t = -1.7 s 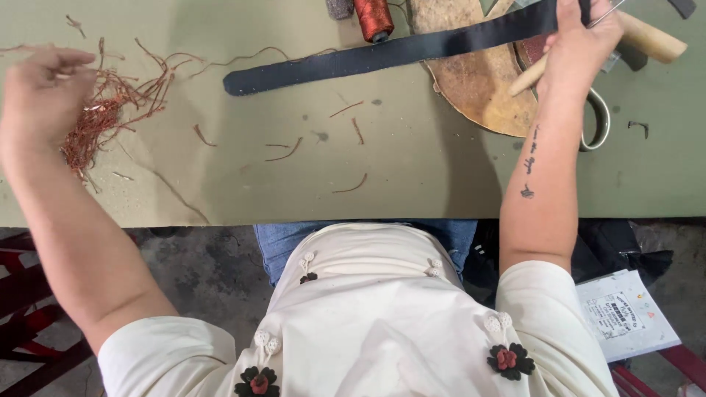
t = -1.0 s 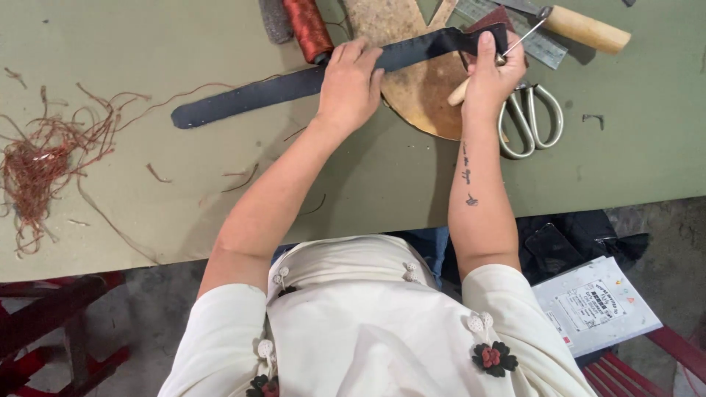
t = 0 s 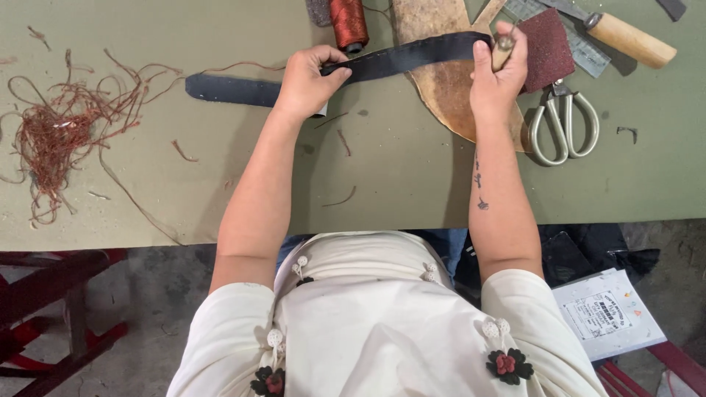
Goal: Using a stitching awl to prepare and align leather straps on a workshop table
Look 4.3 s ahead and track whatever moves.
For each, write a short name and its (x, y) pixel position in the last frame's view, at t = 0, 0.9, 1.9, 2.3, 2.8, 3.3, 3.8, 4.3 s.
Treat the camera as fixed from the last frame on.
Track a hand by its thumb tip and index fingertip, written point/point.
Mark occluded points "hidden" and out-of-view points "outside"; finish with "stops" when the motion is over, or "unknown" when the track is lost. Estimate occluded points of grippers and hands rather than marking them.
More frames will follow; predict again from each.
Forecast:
black leather strap with pale backing: (353, 68) (341, 75) (340, 59) (347, 50) (350, 58) (365, 41) (345, 55) (369, 50)
wooden-handled stitching awl: (503, 49) (373, 100) (375, 95) (369, 92) (374, 89) (407, 62) (382, 81) (378, 83)
left hand: (347, 70)/(348, 69) (336, 65)/(346, 65) (341, 59)/(343, 58) (343, 56)/(341, 60) (355, 66)/(351, 65) (260, 99)/(265, 98) (233, 117)/(222, 84) (352, 43)/(366, 33)
right hand: (487, 39)/(502, 29) (377, 109)/(361, 82) (375, 102)/(362, 76) (367, 99)/(360, 72) (373, 93)/(368, 65) (404, 66)/(403, 39) (375, 87)/(372, 67) (375, 90)/(369, 73)

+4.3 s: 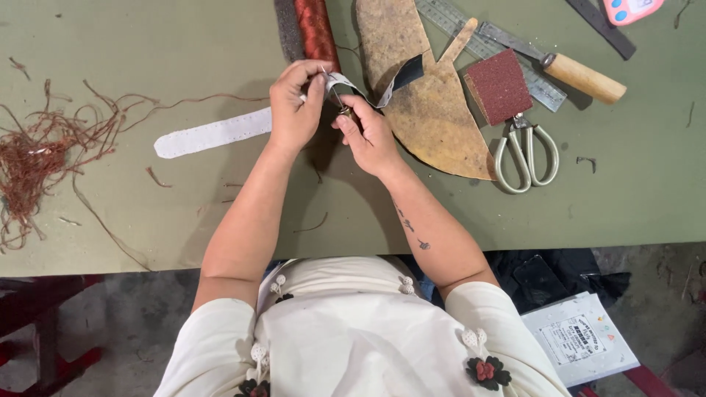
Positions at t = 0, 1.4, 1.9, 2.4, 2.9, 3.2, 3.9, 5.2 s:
black leather strap with pale backing: (335, 81) (339, 101) (343, 98) (339, 99) (333, 91) (327, 93) (322, 100) (322, 114)
wooden-handled stitching awl: (345, 111) (368, 100) (372, 94) (368, 99) (350, 116) (350, 117) (343, 116) (341, 121)
long reddish-brown stitching thread: (215, 95) (233, 114) (213, 104) (180, 87) stops
left hand: (318, 75)/(331, 66) (224, 118)/(227, 116) unknown
right hand: (341, 117)/(338, 102) (361, 98)/(370, 66) (368, 95)/(375, 66) (360, 102)/(371, 66) (341, 123)/(355, 92) (343, 122)/(364, 102) (339, 122)/(338, 110) (336, 125)/(348, 78)

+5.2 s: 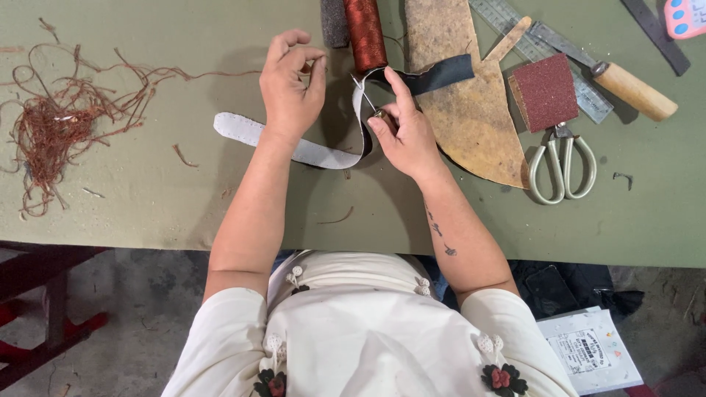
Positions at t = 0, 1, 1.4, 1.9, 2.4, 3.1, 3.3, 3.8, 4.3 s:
black leather strap with pale backing: (360, 105) (361, 107) (380, 93) (383, 94) (376, 88) (361, 84) (363, 81) (364, 76) (349, 81)
wooden-handled stitching awl: (378, 114) (379, 114) (406, 97) (408, 97) (402, 93) (378, 112) (381, 109) (376, 109) (376, 115)
long reddish-brown stitching thread: (232, 74) (244, 84) (308, 108) (255, 99) (219, 92) stops
left hand: (322, 59)/(327, 60) (329, 51)/(335, 55) (286, 105)/(289, 103) unknown
right hand: (372, 118)/(390, 70) (374, 118)/(385, 73) (400, 97)/(416, 59) (400, 97)/(402, 85) (394, 96)/(399, 79) (371, 120)/(375, 92) (374, 116)/(381, 84) (371, 117)/(371, 84) (371, 122)/(367, 90)

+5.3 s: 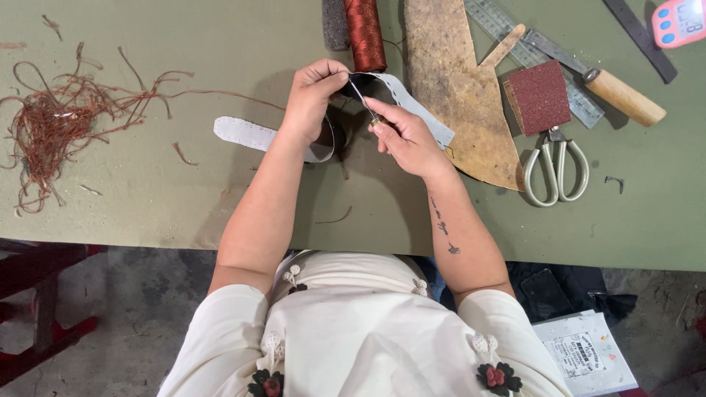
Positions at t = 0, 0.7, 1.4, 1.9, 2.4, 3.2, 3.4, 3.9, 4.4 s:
black leather strap with pale backing: (342, 88) (352, 96) (353, 91) (338, 87) (306, 80) (370, 81) (372, 83) (405, 78) (396, 80)
wooden-handled stitching awl: (375, 122) (399, 98) (651, 213) hidden hidden (389, 107) (384, 115) (476, 92) (376, 127)
long reddish-brown stitching thread: (221, 93) (238, 104) (517, 134) (520, 160) (524, 196) stops
left hand: (347, 75)/(348, 80) (360, 80)/(362, 80) (352, 76)/(358, 81) (342, 63)/(344, 67) (300, 45)/(275, 18) (351, 73)/(359, 60) (341, 77)/(361, 61) (332, 63)/(330, 66) (350, 87)/(349, 93)
right hand: (378, 125)/(366, 101) (397, 104)/(395, 82) (677, 195)/(687, 169) unknown

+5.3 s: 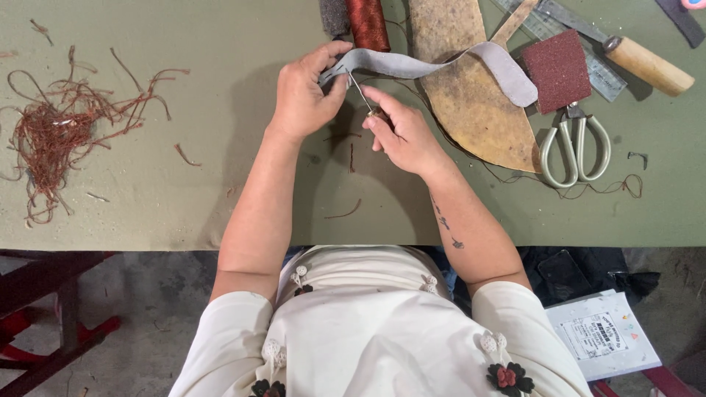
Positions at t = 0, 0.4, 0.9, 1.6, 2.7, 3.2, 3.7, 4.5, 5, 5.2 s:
black leather strap with pale backing: (386, 64) (388, 83) (385, 52) (389, 60) (416, 57) (418, 57) (421, 60) (414, 63) (412, 65) (404, 62)
wooden-handled stitching awl: (374, 112) (373, 111) (373, 112) (372, 111) (393, 91) (396, 91) (395, 99) (389, 91) (383, 97) (380, 100)
long reddish-brown stitching thread: (535, 180) (535, 180) (535, 180) (535, 180) (519, 186) (348, 122) (194, 64) stops
left hand: (341, 75)/(349, 50) (335, 70)/(345, 65) (337, 69)/(338, 72) (339, 74)/(341, 74) (320, 90)/(324, 91) unknown
right hand: (372, 119)/(361, 91) (371, 116)/(361, 86) (370, 116)/(360, 85) (370, 115)/(362, 85) (390, 93)/(389, 71) (393, 94)/(390, 73) (391, 100)/(388, 76) (385, 95)/(379, 83) (378, 97)/(375, 87) (375, 102)/(371, 86)

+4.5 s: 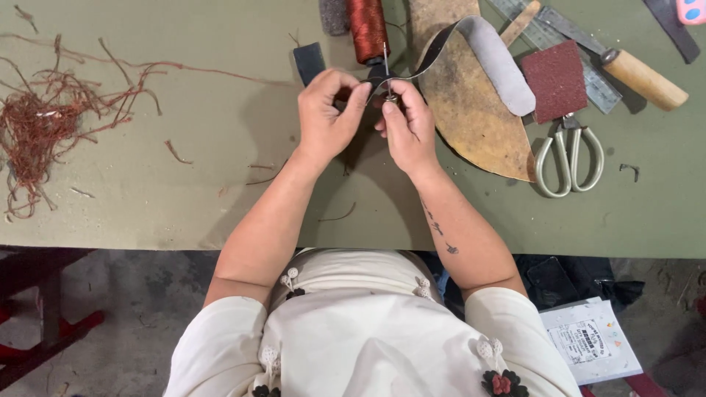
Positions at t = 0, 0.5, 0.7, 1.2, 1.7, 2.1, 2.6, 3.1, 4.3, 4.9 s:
black leather strap with pale backing: (417, 73) (415, 74) (408, 70) (400, 70) (397, 70) (396, 80) (396, 99) (423, 96) (410, 88) (414, 88)
wooden-handled stitching awl: (390, 99) (384, 105) (381, 107) (374, 114) (378, 122) (373, 128) (373, 126) (385, 130) stops
left hand: (363, 84)/(356, 99) (371, 89)/(375, 72) (367, 81)/(370, 81) (362, 85)/(359, 87) (355, 75)/(355, 78) (359, 83)/(355, 89) (353, 69)/(351, 81) (355, 79)/(337, 93) (364, 96)/(379, 89) (369, 106)/(379, 98)
right hand: (387, 103)/(381, 91) (380, 105)/(376, 94) (376, 110)/(373, 93) (369, 118)/(361, 100) (375, 127)/(360, 106) (374, 134)/(352, 103) (369, 132)/(356, 112) (375, 118)/(368, 90) (368, 129)/(364, 107) (373, 126)/(370, 112)

